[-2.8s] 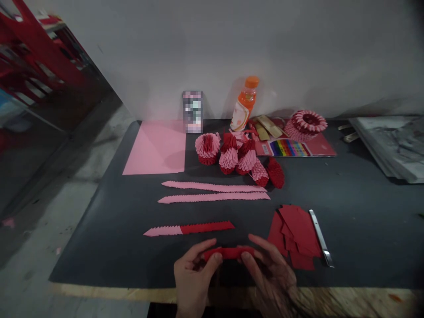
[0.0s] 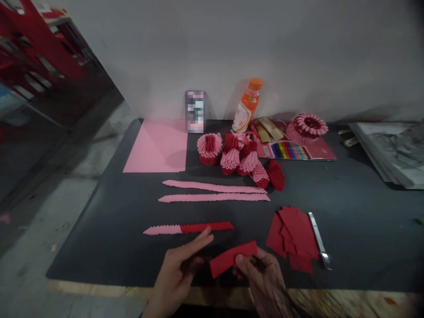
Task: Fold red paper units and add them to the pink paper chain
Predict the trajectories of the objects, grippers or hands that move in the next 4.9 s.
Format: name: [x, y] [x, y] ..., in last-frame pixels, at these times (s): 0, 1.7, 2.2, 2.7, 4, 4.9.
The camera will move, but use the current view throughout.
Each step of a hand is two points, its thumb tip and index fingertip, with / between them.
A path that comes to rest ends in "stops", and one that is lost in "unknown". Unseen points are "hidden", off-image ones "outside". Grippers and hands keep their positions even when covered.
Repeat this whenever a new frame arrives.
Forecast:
red paper piece: [233, 259] [224, 251] [228, 254] [226, 259] [226, 259] [234, 291]
left hand: [209, 259]/[214, 241] [217, 247]/[212, 259] [225, 258]/[225, 256] [228, 263]/[222, 281] [219, 255]/[223, 267] [236, 297]/[240, 267]
right hand: [232, 253]/[229, 262] [219, 262]/[219, 267] [221, 255]/[219, 272] [236, 280]/[238, 274] [232, 253]/[227, 251] [247, 282]/[231, 282]

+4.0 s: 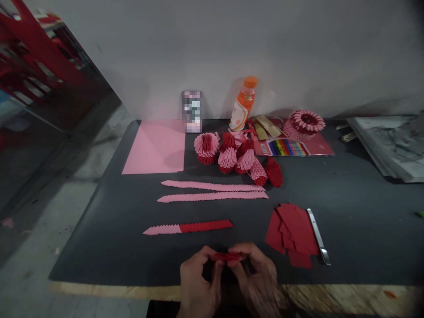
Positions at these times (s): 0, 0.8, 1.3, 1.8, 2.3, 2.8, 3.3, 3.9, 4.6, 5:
red paper piece: [225, 257] [232, 288] [224, 255] [223, 254] [220, 253] [221, 254] [221, 252] [222, 248] [219, 255] [219, 255]
left hand: [218, 253]/[223, 265] [234, 294]/[239, 265] [227, 253]/[226, 260] [226, 248]/[228, 255] [224, 249]/[230, 256] [222, 246]/[229, 258] [226, 240]/[226, 253] [229, 248]/[231, 256] [226, 265]/[222, 269] [219, 256]/[223, 263]
right hand: [230, 251]/[225, 249] [244, 279]/[229, 280] [230, 253]/[231, 260] [230, 252]/[230, 258] [238, 259]/[228, 259] [245, 292]/[232, 263] [231, 256]/[228, 254] [232, 249]/[232, 255] [244, 277]/[227, 269] [233, 255]/[225, 259]

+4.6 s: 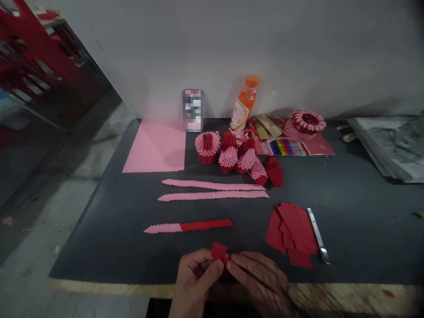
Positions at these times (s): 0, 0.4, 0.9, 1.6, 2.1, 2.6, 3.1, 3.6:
left hand: [226, 263]/[223, 267] [220, 255]/[223, 261] [223, 252]/[226, 262] [220, 244]/[224, 254] [222, 251]/[228, 259] [226, 254]/[226, 258] [218, 251]/[226, 258] [223, 248]/[227, 254]
right hand: [244, 275]/[227, 267] [234, 253]/[226, 257] [230, 256]/[228, 264] [223, 259]/[225, 255] [243, 264]/[225, 261] unknown

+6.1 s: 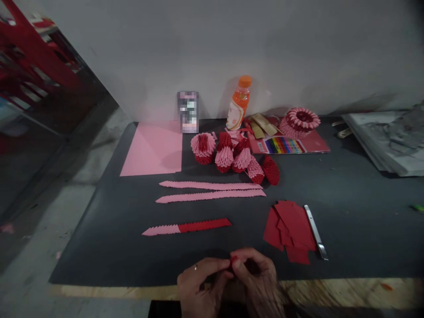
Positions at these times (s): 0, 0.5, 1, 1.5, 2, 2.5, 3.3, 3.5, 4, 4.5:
red paper piece: [234, 261] [241, 259] [237, 251] [233, 245] [232, 246] [233, 242] [227, 240] [230, 245] [233, 250] [230, 252]
pink and red paper chain: [187, 228] [187, 228] [185, 233] [185, 234] [184, 235] [184, 234] [183, 235] [185, 237] [184, 245] [178, 250]
left hand: [230, 268]/[229, 267] [220, 249]/[227, 243] [214, 230]/[227, 230] [214, 239]/[225, 243] [217, 238]/[226, 243] [216, 238]/[227, 242] [213, 239]/[226, 242] [216, 240]/[228, 242] [219, 247]/[230, 243] [219, 252]/[231, 247]
right hand: [231, 258]/[228, 260] [242, 258]/[242, 263] unknown

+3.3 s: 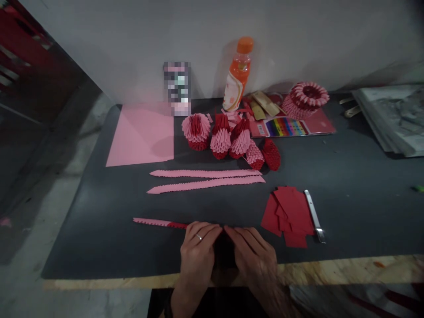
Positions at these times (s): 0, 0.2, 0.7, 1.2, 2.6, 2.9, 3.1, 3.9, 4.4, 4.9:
red paper piece: [225, 229] [227, 233] [230, 238] [227, 240] hidden hidden hidden hidden hidden hidden
pink and red paper chain: [178, 225] [180, 227] [179, 236] [173, 241] [178, 220] stops
left hand: [209, 228]/[223, 230] [213, 229]/[225, 231] [215, 236]/[227, 232] [216, 241]/[228, 236] [206, 243]/[211, 228] [208, 235]/[214, 216] [210, 241]/[213, 219] [212, 247]/[221, 257] [218, 243]/[217, 253] [220, 242]/[217, 246]
right hand: [239, 234]/[221, 230] [239, 231]/[224, 232] [234, 235]/[227, 235] [229, 237]/[224, 238] [295, 220]/[292, 209] unknown

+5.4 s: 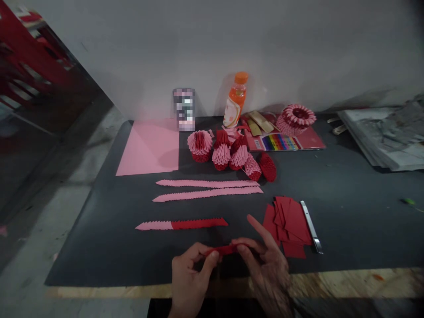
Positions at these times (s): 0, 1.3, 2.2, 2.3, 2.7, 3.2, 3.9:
red paper piece: [225, 250] [201, 245] [220, 255] [219, 251] [218, 249] [220, 246] [226, 256]
left hand: [216, 247]/[219, 259] [197, 248]/[199, 268] [212, 253]/[215, 263] [211, 247]/[213, 258] [214, 241]/[214, 249] [212, 242]/[199, 226] [227, 248]/[222, 266]

